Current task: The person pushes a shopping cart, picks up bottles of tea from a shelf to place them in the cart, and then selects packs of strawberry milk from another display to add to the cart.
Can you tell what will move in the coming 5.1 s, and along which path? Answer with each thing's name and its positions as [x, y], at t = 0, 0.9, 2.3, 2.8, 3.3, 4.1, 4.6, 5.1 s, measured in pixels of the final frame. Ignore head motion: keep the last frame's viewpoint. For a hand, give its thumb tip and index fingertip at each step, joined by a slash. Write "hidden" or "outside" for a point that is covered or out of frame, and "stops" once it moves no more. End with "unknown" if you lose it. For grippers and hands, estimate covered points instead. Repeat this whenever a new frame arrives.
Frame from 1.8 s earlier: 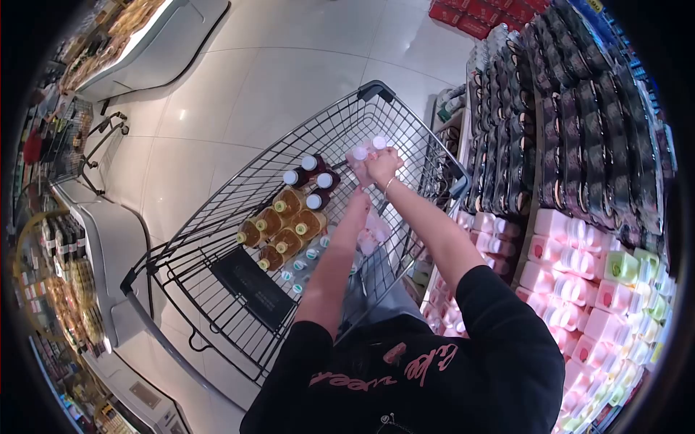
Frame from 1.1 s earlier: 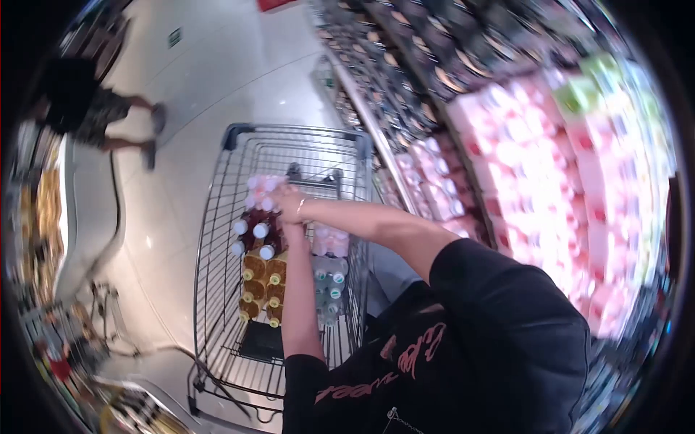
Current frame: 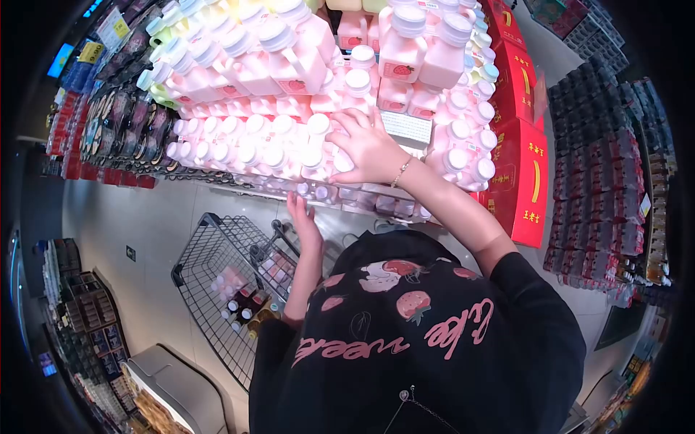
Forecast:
pink strawberry milk pack: [331, 150] [339, 162] [345, 158] [353, 167] [356, 169] [351, 178] [305, 238] [226, 305]
left hand: [297, 197]/[292, 190] [315, 179]/[335, 175] [315, 177]/[339, 177] [321, 183]/[341, 182] [327, 183]/[357, 175] [325, 191]/[349, 178] [288, 240]/[299, 223] [228, 322]/[233, 305]
right hand: [339, 175]/[331, 136] [350, 157]/[345, 152] [358, 190]/[351, 152] [375, 188]/[364, 139] [372, 188]/[352, 139] [374, 185]/[348, 150] [321, 237]/[286, 218] [232, 302]/[205, 291]

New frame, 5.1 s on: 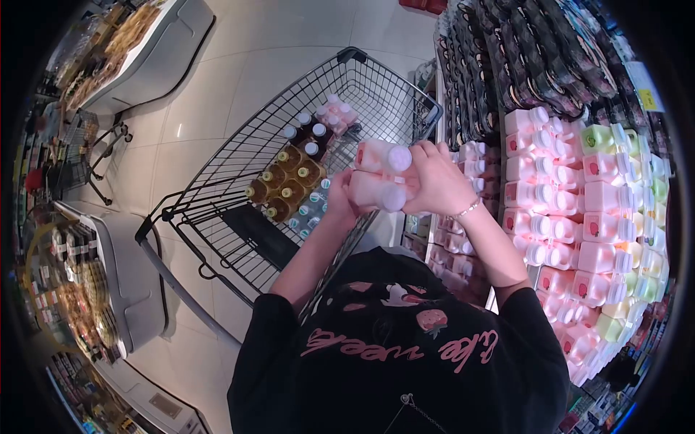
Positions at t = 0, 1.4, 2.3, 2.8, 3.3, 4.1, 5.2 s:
pink strawberry milk pack: [386, 177] [354, 132] [358, 135] stops
pink strawberry milk pack: [508, 376] [508, 376] [508, 376] [508, 376] [503, 369] [517, 347] [365, 165]
left hand: [349, 169]/[370, 172] [355, 148]/[355, 141] [421, 214]/[426, 194] [495, 349]/[517, 343] [486, 359]/[505, 344] [523, 310]/[531, 335] [333, 161]/[374, 153]
right hand: [408, 201]/[414, 155] [358, 140]/[368, 130] [430, 218]/[432, 205] [515, 372]/[533, 369] [492, 380]/[510, 385] [505, 377]/[529, 370] [390, 178]/[392, 162]

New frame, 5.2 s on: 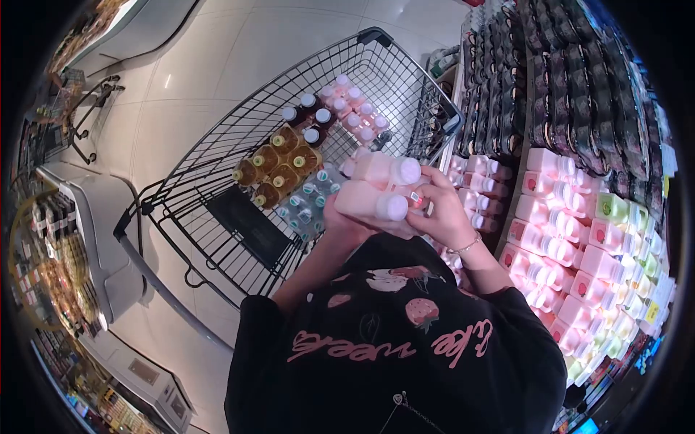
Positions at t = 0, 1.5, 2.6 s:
pink strawberry milk pack: [382, 192] [396, 135] [403, 114]
left hand: [346, 180]/[394, 176] [405, 205]/[408, 179] [405, 204]/[408, 178]
right hand: [408, 214]/[414, 194] [400, 130]/[405, 125] [408, 111]/[415, 107]

